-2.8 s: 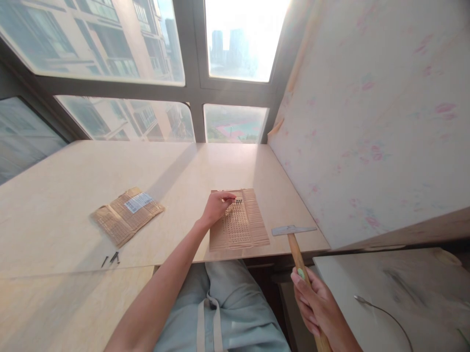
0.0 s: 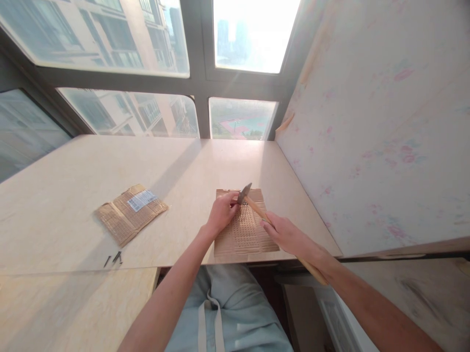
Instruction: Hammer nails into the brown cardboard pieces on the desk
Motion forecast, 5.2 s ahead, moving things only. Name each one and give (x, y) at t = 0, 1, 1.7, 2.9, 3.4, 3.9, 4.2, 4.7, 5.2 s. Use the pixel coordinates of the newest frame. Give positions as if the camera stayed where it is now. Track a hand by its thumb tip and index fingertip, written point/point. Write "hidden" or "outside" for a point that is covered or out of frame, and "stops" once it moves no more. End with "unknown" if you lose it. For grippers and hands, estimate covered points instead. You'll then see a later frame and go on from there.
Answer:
wooden-handled hammer: (273, 225) (275, 225) (288, 236) (286, 242) (291, 242) (293, 241) (291, 240) (286, 237) (280, 231)
small dark nail: (107, 261) (107, 261) (107, 261) (100, 263) (92, 259) (224, 200) (234, 200) (237, 200) (239, 201)
left hand: (239, 205)/(244, 197) (239, 205)/(242, 196) (192, 216)/(188, 207) (99, 265)/(104, 265) (97, 259)/(96, 258) (227, 203)/(227, 200) (233, 201)/(236, 201) (237, 200)/(243, 199) (237, 202)/(243, 194)
right hand: (262, 220)/(266, 228) (264, 220)/(267, 227) (280, 232)/(282, 243) (276, 238)/(280, 247) (283, 237)/(285, 248) (285, 233)/(288, 246) (283, 232)/(286, 246) (277, 229)/(279, 240) (267, 223)/(272, 235)

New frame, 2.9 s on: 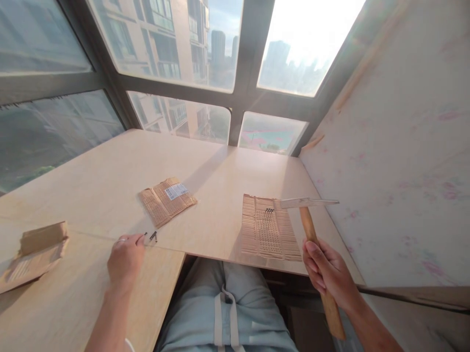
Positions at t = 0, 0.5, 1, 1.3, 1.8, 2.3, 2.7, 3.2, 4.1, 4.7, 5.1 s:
wooden-handled hammer: (315, 249) (318, 252) (320, 251) (317, 251) (312, 247) (307, 240) (298, 235) stops
small dark nail: (143, 236) (146, 229) (261, 201) (266, 203) (268, 204) stops
left hand: (141, 237)/(143, 238) (146, 231)/(145, 230) (258, 205)/(258, 203) (261, 205)/(264, 205) (264, 205)/(269, 206) (264, 207)/(270, 201) (263, 208)/(269, 200) (262, 209)/(268, 200) stops
right hand: (307, 243)/(307, 255) (311, 245)/(310, 257) (313, 242)/(313, 257) (310, 242)/(311, 256) (304, 237)/(304, 249) (295, 230)/(298, 243) (287, 225)/(287, 234) (285, 228)/(287, 236) (287, 227)/(285, 234) stops

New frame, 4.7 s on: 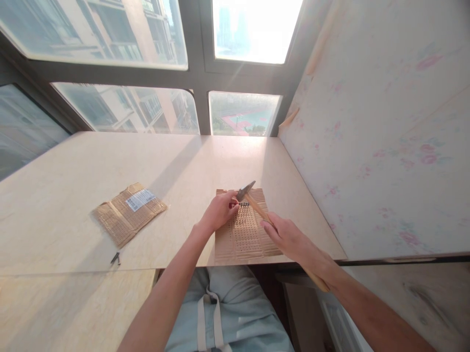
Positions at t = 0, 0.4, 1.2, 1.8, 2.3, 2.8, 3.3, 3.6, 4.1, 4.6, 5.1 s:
wooden-handled hammer: (276, 229) (274, 229) (274, 227) (274, 227) (273, 223) (265, 212) (270, 210) (265, 211) (243, 220) (243, 233) (239, 239)
brown corrugated cardboard piece: (246, 224) (246, 224) (246, 224) (246, 224) (244, 222) (240, 213) (240, 208) (237, 210) stops
small dark nail: hidden hidden hidden hidden hidden hidden hidden hidden hidden (45, 328) (48, 316)
left hand: (236, 206)/(242, 200) (236, 207)/(241, 198) (235, 206)/(239, 203) (236, 206)/(241, 198) (236, 216)/(233, 203) (247, 247)/(249, 234) (250, 242)/(248, 222) (212, 240)/(207, 220) (105, 266)/(101, 260) (55, 334)/(63, 317) (72, 299)/(69, 287)
right hand: (262, 222)/(262, 229) (262, 224)/(261, 229) (261, 222)/(263, 231) (262, 221)/(264, 229) (260, 216)/(263, 224) (255, 206)/(257, 214) (256, 201)/(261, 210) (254, 203)/(254, 208) (226, 215)/(226, 212) (220, 229)/(227, 224) (217, 233)/(221, 224)

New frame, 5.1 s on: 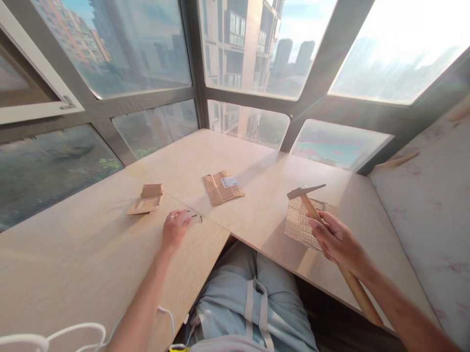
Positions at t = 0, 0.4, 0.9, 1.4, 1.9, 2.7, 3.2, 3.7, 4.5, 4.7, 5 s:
wooden-handled hammer: (326, 236) (332, 239) (355, 239) (347, 238) (348, 238) (345, 236) (341, 233) (339, 235) (340, 234) (341, 233) (345, 234)
small dark nail: (187, 211) (186, 210) (252, 187) (312, 196) (309, 202) stops
left hand: (187, 218)/(186, 211) (185, 209)/(188, 211) (251, 190)/(250, 190) (310, 200)/(315, 196) (308, 203)/(316, 196) (308, 205)/(318, 198) (307, 205)/(315, 194) (307, 205)/(314, 191) (308, 205)/(313, 198) (310, 204)/(313, 204) (309, 203)/(314, 205)
right hand: (310, 221)/(306, 220) (315, 224)/(311, 225) (342, 222)/(335, 224) (336, 217)/(329, 219) (339, 219)/(330, 221) (333, 218)/(328, 221) (330, 218)/(325, 220) (328, 219)/(326, 223) (328, 218)/(325, 222) (330, 219)/(326, 224) (332, 220)/(328, 222)

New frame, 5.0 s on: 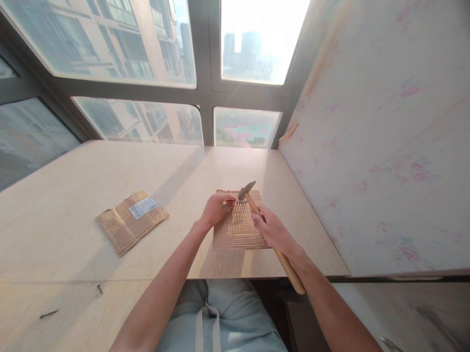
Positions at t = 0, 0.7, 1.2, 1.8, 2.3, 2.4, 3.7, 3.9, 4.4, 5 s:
left hand: (234, 202)/(239, 202) (233, 203)/(231, 200) stops

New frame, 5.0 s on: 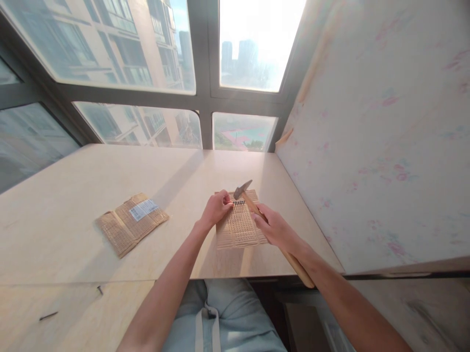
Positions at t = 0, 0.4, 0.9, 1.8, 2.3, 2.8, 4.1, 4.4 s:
wooden-handled hammer: (267, 221) (279, 228) (265, 239) (260, 241) (267, 243) (277, 243) (281, 239) (281, 239)
small dark nail: (100, 290) (100, 290) (100, 290) (95, 286) (111, 259) (165, 223) (231, 200) (230, 201)
left hand: (231, 204)/(228, 204) (215, 207)/(214, 199) (88, 308)/(71, 309) (98, 277)/(102, 282) (111, 259)/(110, 255) (167, 226)/(167, 223) (232, 201)/(233, 198) (231, 202)/(232, 198)
right hand: (253, 214)/(251, 216) (262, 218)/(260, 220) (250, 230)/(247, 224) (247, 241)/(247, 234) (254, 241)/(253, 235) (265, 236)/(261, 231) (266, 229)/(262, 226) (266, 229)/(263, 226)

